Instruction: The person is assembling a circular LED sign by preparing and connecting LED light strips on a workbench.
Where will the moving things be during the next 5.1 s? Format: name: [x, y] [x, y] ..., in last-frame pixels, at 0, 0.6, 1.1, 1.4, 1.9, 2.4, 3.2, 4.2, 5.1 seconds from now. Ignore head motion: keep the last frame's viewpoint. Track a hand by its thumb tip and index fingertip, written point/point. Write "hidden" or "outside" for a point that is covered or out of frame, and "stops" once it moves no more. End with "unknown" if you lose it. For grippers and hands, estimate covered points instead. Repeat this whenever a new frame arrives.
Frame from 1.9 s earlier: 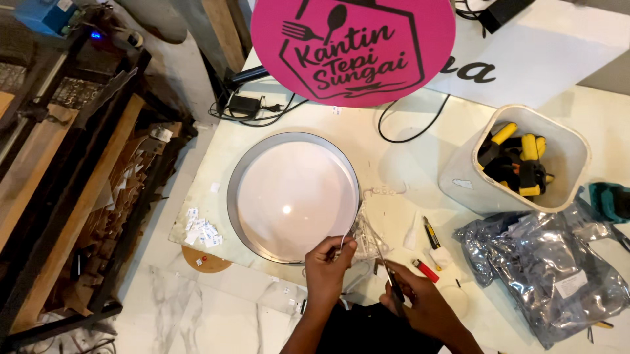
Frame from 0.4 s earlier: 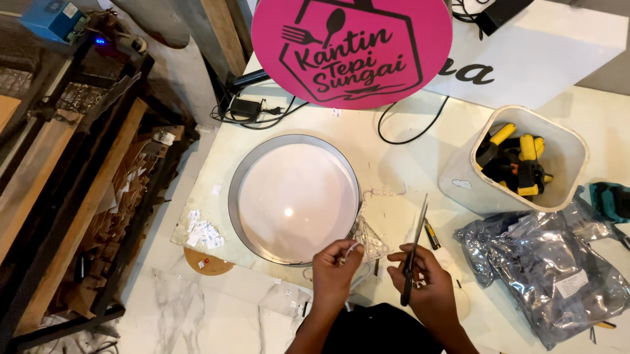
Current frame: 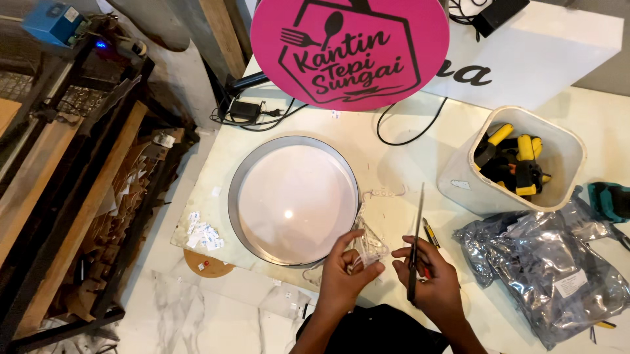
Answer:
black-handled scissors: [414, 252] [379, 271] [376, 272] [376, 272] [377, 272] [410, 249] [415, 230] [380, 242] [375, 230]
white LED strip with wires: [358, 252] [342, 249] [341, 249] [337, 250] [336, 248] [352, 257] [359, 249] [329, 259] [336, 264]
left hand: [376, 261]/[367, 243] [341, 245]/[340, 256] [340, 249]/[342, 254] [339, 250]/[342, 253] [339, 248]/[343, 252] [361, 254]/[365, 253] [360, 252]/[365, 256] [328, 258]/[341, 277] [340, 260]/[342, 268]
right hand: [395, 264]/[404, 241] [384, 299]/[379, 271] [383, 298]/[377, 273] [383, 299]/[378, 279] [387, 296]/[383, 279] [396, 276]/[401, 250] [402, 247]/[419, 221] [372, 273]/[374, 242] [353, 258]/[366, 235]

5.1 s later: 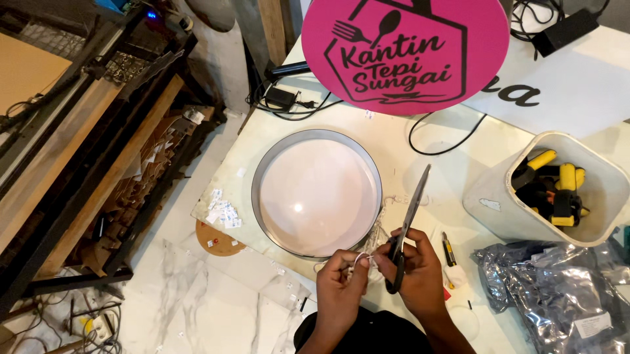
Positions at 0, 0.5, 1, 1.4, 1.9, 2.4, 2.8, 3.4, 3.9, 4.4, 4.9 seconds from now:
black-handled scissors: [404, 234] [388, 272] [381, 277] [383, 279] [387, 279] [389, 278] [396, 267] [449, 256] [429, 221] [428, 208] [421, 207]
white LED strip with wires: [359, 261] [339, 252] [339, 253] [339, 253] [338, 251] [338, 249] [340, 250] [380, 268] [370, 272] [356, 273] [350, 265]
left hand: [365, 258]/[365, 266] [343, 247]/[344, 252] [345, 247]/[343, 257] [346, 247]/[345, 256] [347, 247]/[346, 254] [348, 247]/[346, 251] [350, 245]/[352, 246] [403, 272]/[403, 260] [371, 254]/[377, 258] [356, 250]/[362, 262] [348, 249]/[354, 261]
right hand: [377, 258]/[393, 237] [388, 307]/[389, 272] [387, 307]/[386, 276] [390, 308]/[388, 279] [393, 310]/[393, 278] [394, 310]/[393, 277] [396, 302]/[397, 270] [431, 272]/[444, 245] [423, 241]/[429, 225] [420, 228]/[431, 216] [419, 224]/[430, 213]

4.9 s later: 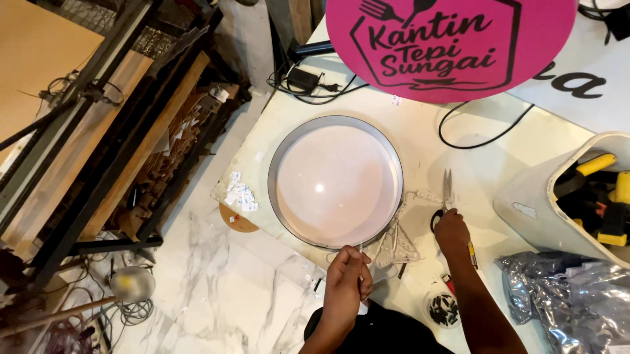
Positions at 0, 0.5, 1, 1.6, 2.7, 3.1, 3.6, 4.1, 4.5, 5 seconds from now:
white LED strip with wires: [360, 269] [379, 275] [350, 272] [368, 297] [391, 268] [398, 267] [372, 252] [357, 239] [341, 254] [339, 248]
left hand: [360, 253]/[365, 265] [367, 253]/[371, 263] [329, 251]/[330, 252] [341, 285]/[342, 289] [356, 231]/[360, 231] [339, 225]/[339, 225] [270, 258]/[264, 241] [303, 235]/[299, 244] [284, 230]/[284, 238] [322, 239]/[322, 232]
right hand: [442, 223]/[455, 211] [387, 246]/[380, 243] [377, 289]/[362, 294] [379, 305]/[390, 310] [380, 268]/[389, 276] [388, 265]/[399, 274] [369, 256]/[378, 258] [354, 245]/[359, 238] [336, 259]/[339, 250] [347, 249]/[341, 245]

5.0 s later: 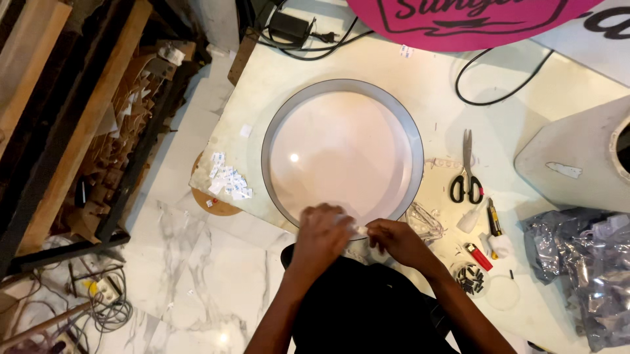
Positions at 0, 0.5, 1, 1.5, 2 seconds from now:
white LED strip with wires: [360, 231] [356, 244] [346, 244] [348, 242] [357, 222]
left hand: [346, 226]/[347, 218] [343, 246]/[346, 242] [332, 249]/[339, 239] [306, 218]/[307, 217] [257, 231]/[250, 225]
right hand: [371, 232]/[362, 227] [362, 245]/[356, 242] [352, 249]/[344, 248] [362, 245]/[353, 243] [372, 224]/[363, 219]

